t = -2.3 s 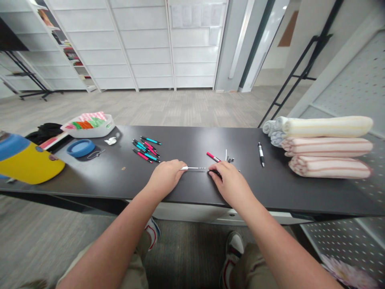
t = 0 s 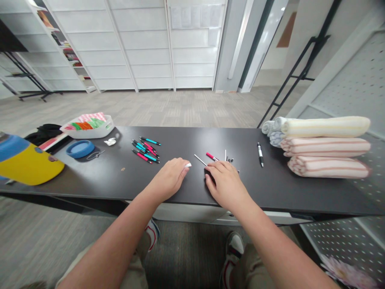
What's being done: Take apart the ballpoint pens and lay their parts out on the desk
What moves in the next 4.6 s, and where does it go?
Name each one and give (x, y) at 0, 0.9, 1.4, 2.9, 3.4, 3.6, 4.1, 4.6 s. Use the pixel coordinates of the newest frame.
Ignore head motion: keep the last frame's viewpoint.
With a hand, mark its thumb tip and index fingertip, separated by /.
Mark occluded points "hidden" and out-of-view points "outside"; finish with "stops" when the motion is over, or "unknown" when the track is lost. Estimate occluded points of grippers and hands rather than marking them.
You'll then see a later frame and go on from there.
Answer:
white pen barrel: (188, 165) (190, 171) (189, 172) (202, 165) (202, 165) (202, 165) (207, 159) (207, 159)
white ink refill: (202, 161) (203, 161) (209, 157) stops
red ballpoint pen: (142, 157) (142, 157) (142, 157) (142, 157) (139, 155) (142, 158) (166, 171) (186, 179)
left hand: (187, 170)/(191, 167) (189, 172)/(194, 170) (192, 176)/(188, 172) (167, 165)/(172, 161) (148, 167)/(156, 165) (157, 171)/(164, 170) (186, 187)/(192, 188) (185, 182)/(189, 180)
right hand: (207, 176)/(204, 170) (206, 176)/(204, 173) (203, 179)/(201, 179) (205, 177)/(213, 181) (206, 176)/(212, 181) (203, 179)/(203, 175) (205, 176)/(204, 168) (205, 177)/(204, 168)

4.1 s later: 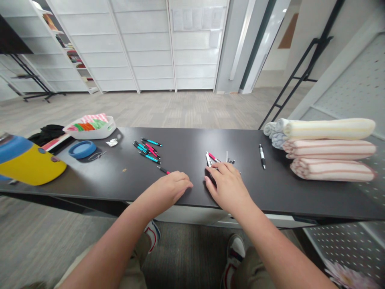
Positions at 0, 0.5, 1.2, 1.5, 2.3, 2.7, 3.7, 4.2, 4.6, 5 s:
red ballpoint pen: (167, 173) (187, 181) (197, 180) (201, 182) (192, 175) (192, 175) (193, 175) (196, 179) (200, 180) (200, 180)
black pen grip: hidden hidden (209, 178) (211, 179) (203, 176) (202, 175) (203, 175) (201, 179) stops
left hand: (187, 189)/(193, 189) (186, 184)/(190, 181) (192, 187)/(194, 177) (195, 183)/(197, 185) (187, 176)/(190, 177) (187, 175)/(190, 176) (187, 175)/(189, 176) (197, 185)/(196, 179) stops
right hand: (206, 178)/(205, 170) (207, 178)/(205, 169) (214, 171)/(221, 185) (216, 172)/(222, 186) (207, 181)/(206, 171) (209, 178)/(206, 171) (211, 177)/(209, 174) (208, 181)/(206, 180) (209, 178)/(208, 185) (206, 180)/(211, 189)

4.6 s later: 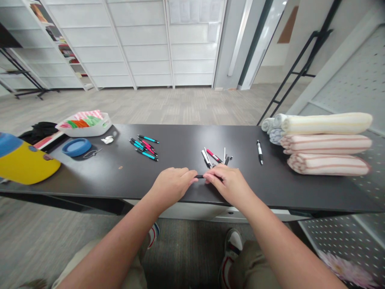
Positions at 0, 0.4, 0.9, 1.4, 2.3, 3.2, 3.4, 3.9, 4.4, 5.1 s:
small metal pen tip: (237, 169) (237, 169) (237, 169) (237, 169) (237, 169) (237, 169) (237, 169) (237, 168) (232, 159) (237, 159)
right hand: (206, 175)/(205, 182) (203, 177)/(209, 186) (202, 180)/(200, 178) (205, 178)/(201, 174) (206, 176)/(202, 177) (240, 162)/(235, 162) (240, 160)/(235, 155) (235, 167)/(240, 167) (231, 160)/(232, 156) (240, 156)/(240, 153)

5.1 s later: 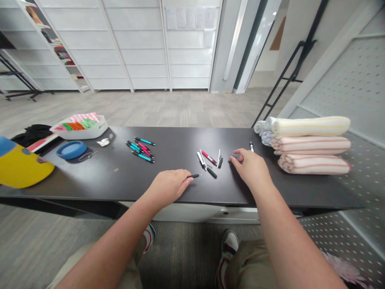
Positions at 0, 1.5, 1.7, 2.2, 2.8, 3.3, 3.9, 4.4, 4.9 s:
white pen barrel: (202, 160) (202, 160) (202, 160) (202, 160) (202, 160) (202, 160) (202, 160) (179, 160) (168, 162)
red ballpoint pen: (191, 177) (191, 179) (190, 178) (190, 178) (190, 178) (191, 178) (191, 178) (164, 174) (157, 171)
black pen grip: (220, 162) hidden hidden (221, 163) (218, 172) (215, 173) hidden hidden hidden
black pen grip: (195, 176) (197, 179) (195, 178) (196, 178) (196, 178) (196, 178) (196, 178) (174, 170) (167, 166)
left hand: (191, 180)/(189, 180) (192, 183)/(191, 181) (192, 182)/(190, 180) (192, 182)/(190, 180) (192, 182)/(190, 180) (192, 182)/(190, 181) (192, 183)/(190, 181) (168, 176)/(169, 173) (164, 170)/(164, 173)
right hand: (233, 157)/(234, 155) (205, 181)/(205, 186) (215, 168)/(215, 170) (219, 167)/(221, 159) (220, 180)/(216, 169) (217, 181)/(213, 170) (205, 160)/(208, 162) (183, 164)/(189, 167) (207, 156)/(211, 159)

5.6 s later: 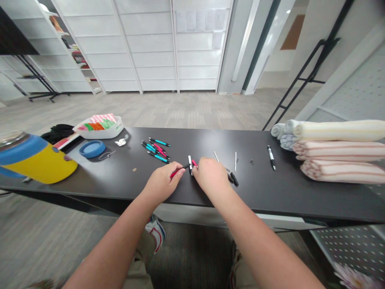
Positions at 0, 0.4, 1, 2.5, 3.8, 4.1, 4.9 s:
white ink refill: (235, 161) (233, 160) (231, 157) (203, 167) stops
black pen grip: (230, 178) (230, 178) (230, 178) (228, 175) (209, 165) stops
black pen grip: (235, 179) (235, 179) (235, 179) (233, 179) (212, 169) stops
small metal pen spring: hidden hidden hidden hidden (226, 169) (227, 165) (231, 162)
right hand: (198, 165)/(202, 167) (221, 154)/(224, 158) (234, 165)/(239, 166) (229, 171)/(234, 171) (236, 160)/(234, 160) (230, 164)/(227, 166) (234, 158)/(234, 159)

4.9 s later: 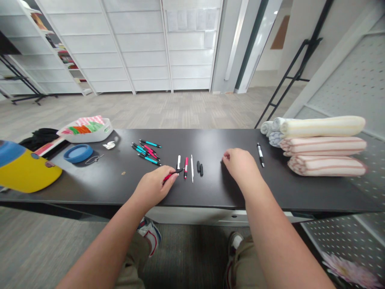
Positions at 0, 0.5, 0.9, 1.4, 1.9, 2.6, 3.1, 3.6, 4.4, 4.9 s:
red ballpoint pen: (168, 177) (186, 179) (186, 178) (185, 178) (185, 176) (184, 173) (185, 176) stops
black pen grip: (179, 171) (190, 179) (195, 176) (206, 172) (223, 161) (218, 167) (207, 170) stops
left hand: (175, 176)/(175, 175) (189, 183)/(187, 180) (188, 183)/(187, 181) (185, 179)/(185, 179) (185, 178)/(184, 179) (185, 176)/(184, 177) (185, 178)/(184, 179) stops
right hand: (224, 157)/(225, 158) (192, 174)/(200, 183) (198, 179)/(200, 180) (207, 174)/(208, 172) (222, 164)/(222, 160) (217, 169)/(219, 168) (207, 175)/(205, 172) (203, 175)/(202, 178) (231, 161)/(233, 165) (213, 167)/(211, 165)

